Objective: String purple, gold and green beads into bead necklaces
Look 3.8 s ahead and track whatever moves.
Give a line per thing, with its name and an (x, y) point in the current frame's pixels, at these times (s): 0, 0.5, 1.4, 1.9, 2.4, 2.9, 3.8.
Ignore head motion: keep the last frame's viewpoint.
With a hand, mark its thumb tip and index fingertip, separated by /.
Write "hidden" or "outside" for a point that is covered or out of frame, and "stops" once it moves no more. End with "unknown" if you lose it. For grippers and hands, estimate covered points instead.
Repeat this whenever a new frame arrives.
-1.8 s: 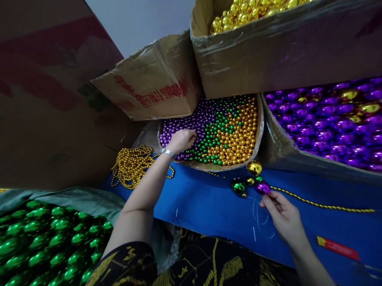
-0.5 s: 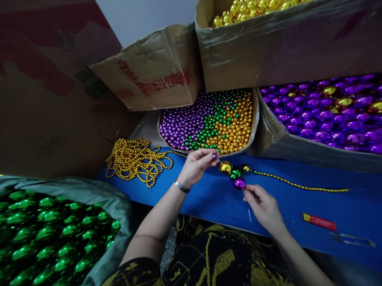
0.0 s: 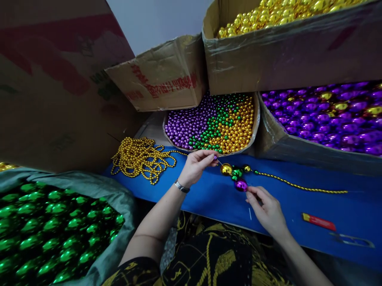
long beading needle: (231, 175) (234, 185) (253, 169) (287, 159) (364, 137) outside hidden
large purple bead: (241, 186) (239, 192) (249, 194) (254, 211) (221, 167) stops
large gold bead: (226, 169) (228, 179) (247, 185) (240, 183) (233, 180) (227, 178) (227, 178)
small purple bead: (215, 158) (225, 171) hidden hidden hidden hidden hidden
left hand: (215, 156)/(217, 154) (225, 174)/(223, 171) (254, 203)/(254, 179) (253, 208)/(252, 206) (279, 187)/(283, 180) (268, 188)/(263, 190) (255, 201)/(256, 195)
right hand: (248, 193)/(244, 191) (244, 198)/(243, 192) (252, 184)/(247, 183) outside (356, 175)/(338, 178) (355, 175)/(335, 176) unknown

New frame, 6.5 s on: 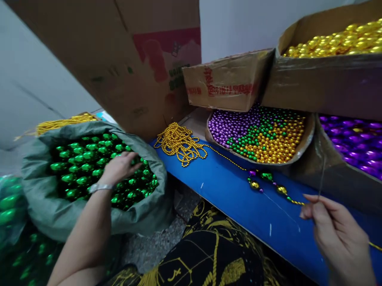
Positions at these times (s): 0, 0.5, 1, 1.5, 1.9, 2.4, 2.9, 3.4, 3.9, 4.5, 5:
long beading needle: (322, 175) (280, 189) (260, 191) (260, 197) (260, 198) (260, 198) (260, 196) (277, 187) (286, 190) (284, 186) (277, 186)
large green bead: hidden (234, 161) (239, 171) (248, 181) (250, 182) (251, 183) (259, 186) (281, 198) (293, 203) (291, 200) (284, 199)
small gold bead: hidden hidden hidden hidden hidden hidden hidden hidden hidden (279, 153) (272, 170)
left hand: (142, 163)/(139, 155) (231, 153)/(236, 150) (240, 169)/(243, 161) (251, 187)/(251, 172) (254, 192)/(252, 172) (255, 193)/(252, 174) (262, 197)/(263, 176) (258, 150)/(259, 151) (271, 157)/(275, 157) (280, 153)/(282, 152) (273, 169)/(274, 166)
right hand: (311, 204)/(304, 196) (293, 215)/(285, 205) (277, 214)/(271, 207) (273, 213)/(266, 205) (271, 212)/(264, 206) (272, 213)/(265, 207) (270, 209)/(263, 206) (289, 214)/(283, 214) (299, 219)/(292, 218) (299, 218)/(293, 216) (294, 219)/(288, 215)

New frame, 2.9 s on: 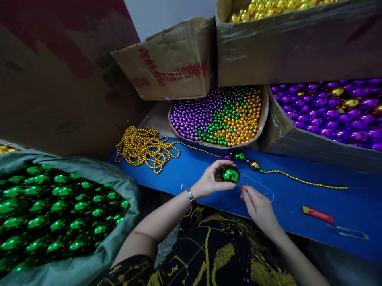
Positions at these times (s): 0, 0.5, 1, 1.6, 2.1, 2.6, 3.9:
long beading needle: (235, 182) (248, 167) (256, 167) (254, 165) (247, 168) (245, 170) (265, 181)
large green bead: (230, 176) (253, 178) (262, 178) (260, 176) (253, 178) (252, 180) (261, 185)
small gold bead: hidden hidden hidden (242, 135) (239, 154) (240, 157) (262, 175)
left hand: (234, 187)/(232, 163) (226, 135)/(227, 136) (239, 138)/(243, 137) (244, 135)/(245, 133) (239, 154)/(240, 149) (241, 158)/(241, 154) (283, 167)/(281, 167)
right hand: (245, 192)/(240, 190) (262, 191)/(257, 192) (270, 192)/(265, 192) (270, 191)/(265, 190) (266, 194)/(261, 192) (265, 195)/(259, 192) (272, 193)/(265, 197)

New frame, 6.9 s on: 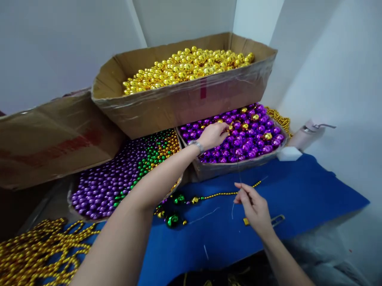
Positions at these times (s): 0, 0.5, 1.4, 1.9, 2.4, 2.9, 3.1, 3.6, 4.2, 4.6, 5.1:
long beading needle: (240, 173) (241, 172) (233, 172) (199, 186) (190, 194) (185, 202) (187, 203) (187, 208) (189, 209) (182, 200) (183, 198)
large purple bead: hidden hidden hidden (181, 172) (165, 190) (161, 195) (162, 199) (166, 202) (172, 205) (192, 207) (192, 205)
left hand: (227, 132)/(228, 129) (240, 130)/(238, 129) (214, 139)/(219, 137) (177, 170)/(181, 165) (165, 191)/(166, 181) (159, 196)/(163, 184) (166, 204)/(167, 188) (171, 210)/(167, 192) (167, 206)/(166, 188) (155, 177)/(159, 179) (156, 180)/(159, 175)
right hand: (241, 192)/(235, 184) (243, 189)/(237, 182) (236, 195)/(231, 187) (213, 206)/(207, 201) (207, 215)/(201, 208) (205, 218)/(199, 212) (203, 217)/(197, 211) (201, 219)/(194, 215) (200, 219)/(193, 215) (201, 217)/(196, 212) (201, 215)/(196, 212)

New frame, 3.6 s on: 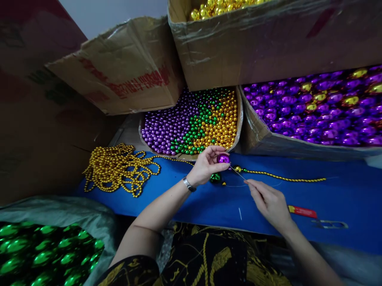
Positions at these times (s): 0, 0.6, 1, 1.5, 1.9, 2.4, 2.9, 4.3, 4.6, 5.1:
long beading needle: (237, 172) (239, 173) (233, 163) (236, 162) (237, 161) (247, 159) (266, 160) (243, 162) (241, 164) (238, 166)
large purple bead: (224, 160) (230, 164) (243, 174) (245, 172) (245, 171) (260, 173) (278, 173) (252, 169) (250, 171) (246, 173)
small green bead: hidden hidden hidden (214, 136) (226, 148) (253, 166) (271, 166) (244, 163) (242, 165) (238, 167)
large gold bead: hidden hidden hidden hidden hidden hidden hidden (236, 153) (233, 156) (230, 159)
left hand: (230, 167)/(224, 151) (226, 163)/(225, 146) (205, 134)/(207, 139) (214, 136)/(216, 133) (226, 148)/(227, 144) (266, 125)/(268, 122) (321, 106)/(314, 112) (241, 159)/(239, 146) (238, 164)/(234, 151) (235, 166)/(233, 154)
right hand: (251, 187)/(244, 181) (251, 187)/(244, 180) (253, 185)/(247, 180) (255, 184)/(248, 179) (256, 184)/(250, 178) (268, 183)/(260, 179) (288, 183)/(279, 179) (262, 179)/(255, 175) (258, 180)/(253, 176) (253, 181)/(250, 177)

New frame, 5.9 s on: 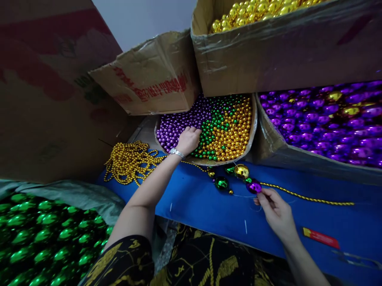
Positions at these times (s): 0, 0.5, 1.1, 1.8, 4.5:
long beading needle: (247, 178) (243, 179) (240, 175) (239, 176) hidden
large green bead: (221, 184) (221, 184) (221, 184) (221, 184) (193, 183)
large purple bead: (254, 187) (250, 187) (248, 186) (248, 186) (211, 193)
small green bead: (248, 180) (244, 180) (241, 178) (240, 177) (219, 195)
large gold bead: (242, 172) (237, 172) (234, 169) (232, 169) (234, 196)
small purple bead: hidden hidden (212, 143) (224, 157) (244, 197)
left hand: (198, 137)/(200, 135) (196, 141)/(196, 139) (211, 141)/(214, 139) (222, 157)/(221, 155) (212, 199)/(214, 191)

